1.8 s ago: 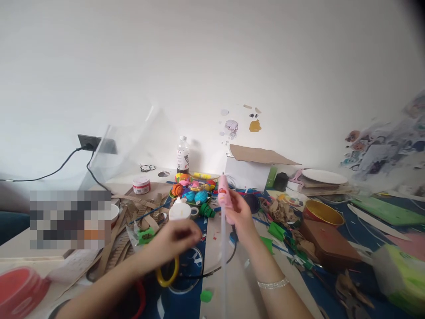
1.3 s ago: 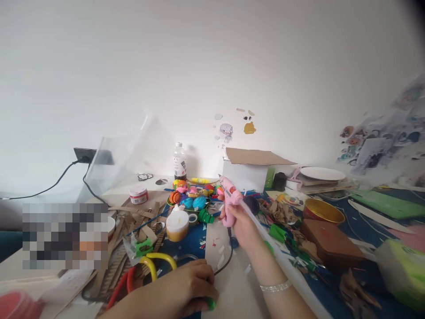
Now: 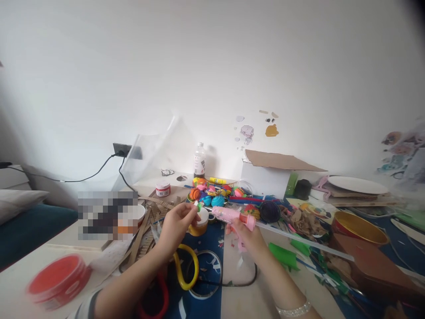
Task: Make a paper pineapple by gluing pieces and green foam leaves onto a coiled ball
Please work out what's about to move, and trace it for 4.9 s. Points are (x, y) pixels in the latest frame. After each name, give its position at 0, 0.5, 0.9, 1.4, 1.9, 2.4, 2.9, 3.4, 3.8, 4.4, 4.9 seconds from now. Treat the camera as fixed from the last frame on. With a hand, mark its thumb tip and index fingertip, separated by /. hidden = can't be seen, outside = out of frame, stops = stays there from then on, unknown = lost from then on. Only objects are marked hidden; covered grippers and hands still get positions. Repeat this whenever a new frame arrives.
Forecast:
pink hot glue gun: (233, 218) (232, 220) (232, 220) (231, 220) (233, 219) (233, 218) (234, 218) (235, 218) (234, 219) (232, 220) (219, 240)
right hand: (232, 215)/(229, 226) (229, 218)/(229, 231) (229, 217)/(230, 231) (227, 219)/(230, 227) (229, 218)/(232, 230) (229, 217)/(232, 231) (230, 216)/(232, 230) (231, 217)/(232, 230) (229, 218)/(232, 230) (227, 219)/(233, 231) (216, 250)/(226, 248)

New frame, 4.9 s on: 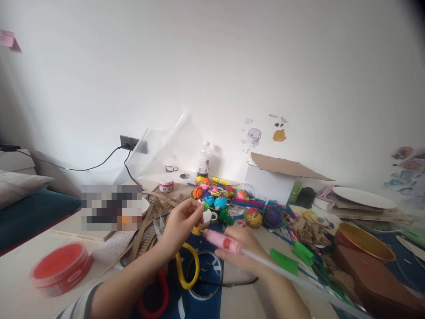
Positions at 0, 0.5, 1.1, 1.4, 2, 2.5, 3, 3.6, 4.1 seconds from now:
pink hot glue gun: (221, 241) (209, 260) (216, 256) stops
small green foam leaf: (205, 206) hidden hidden hidden (287, 199) (282, 201) (277, 201) (282, 200) (284, 198)
red and yellow coiled paper pineapple ball: (253, 217) (253, 217) (253, 217) (255, 217) (259, 216) (255, 216) (252, 208) (267, 196) (271, 198)
left hand: (206, 205)/(203, 212) (210, 217)/(212, 220) (219, 231)/(217, 234) (218, 208)/(220, 209) (255, 228)/(259, 201) (250, 227)/(258, 199) (245, 216)/(255, 200) (259, 204)/(268, 186) (264, 206)/(273, 187)
right hand: (218, 251)/(228, 250) (225, 262)/(214, 254) (224, 226)/(223, 236) (253, 209)/(249, 215) (293, 201)/(288, 204) (289, 202)/(284, 205) (284, 203)/(279, 205) (288, 200)/(283, 204) (292, 199)/(286, 204)

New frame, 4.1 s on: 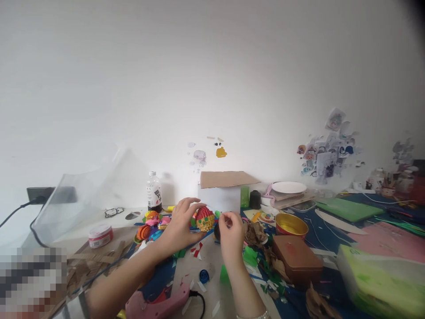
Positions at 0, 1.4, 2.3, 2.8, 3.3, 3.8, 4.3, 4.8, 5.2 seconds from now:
red and yellow coiled paper pineapple ball: (204, 219) (203, 217) (203, 218) (204, 218) (195, 229) (192, 234) (195, 230) (194, 232) (190, 235)
left hand: (203, 229)/(207, 208) (200, 225)/(204, 205) (200, 227)/(206, 207) (199, 226)/(205, 207) (189, 238)/(201, 213) (185, 242)/(200, 216) (185, 243)/(191, 211) (181, 226)/(181, 233) (179, 220)/(181, 225)
right hand: (224, 214)/(221, 219) (217, 215)/(215, 216) (219, 215)/(216, 217) (220, 214)/(218, 213) (199, 242)/(199, 210) (198, 243)/(196, 213) (196, 241)/(198, 216) (193, 242)/(196, 215) (195, 243)/(192, 220)

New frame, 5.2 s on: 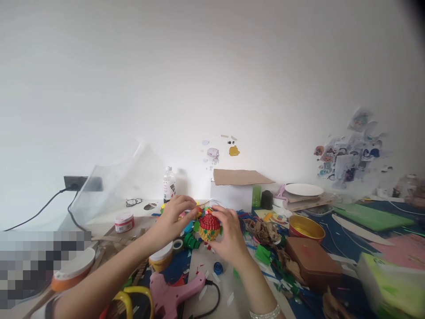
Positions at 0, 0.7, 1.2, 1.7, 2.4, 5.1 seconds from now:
pink hot glue gun: (171, 293) (171, 293) (171, 293) (171, 293) (171, 293) (190, 249)
red and yellow coiled paper pineapple ball: (209, 227) (207, 227) (207, 226) (194, 233) (202, 225) (209, 226)
left hand: (198, 212)/(199, 217) (206, 209)/(208, 214) (203, 211)/(209, 211) (188, 251)/(193, 215) (196, 236)/(206, 216) unknown
right hand: (211, 235)/(210, 213) (213, 234)/(206, 212) (210, 235)/(208, 211) (191, 249)/(195, 218) (208, 241)/(213, 209) (186, 279)/(185, 253)

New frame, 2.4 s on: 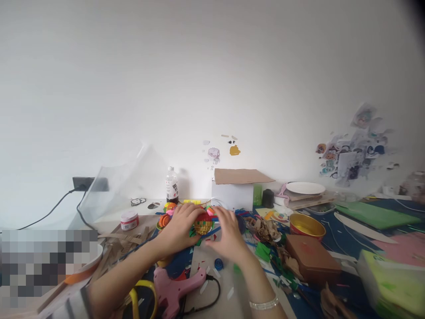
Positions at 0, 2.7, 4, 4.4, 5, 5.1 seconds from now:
pink hot glue gun: (173, 289) (189, 246) (199, 245) (172, 235) (157, 246) (162, 244)
right hand: (209, 238)/(213, 207) (187, 274)/(186, 249) (197, 265)/(188, 264) (177, 251)/(177, 232) (167, 254)/(170, 235) (182, 261)/(179, 242)

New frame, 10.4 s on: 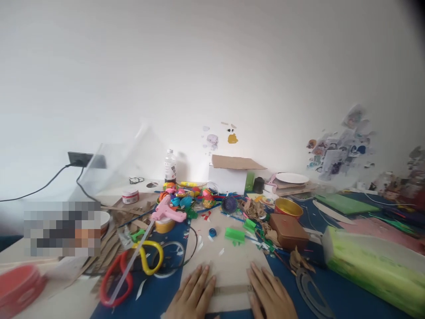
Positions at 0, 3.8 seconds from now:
fringed brown paper strip: (232, 289) (235, 276)
right hand: (250, 292)/(243, 270) (206, 242)/(209, 243)

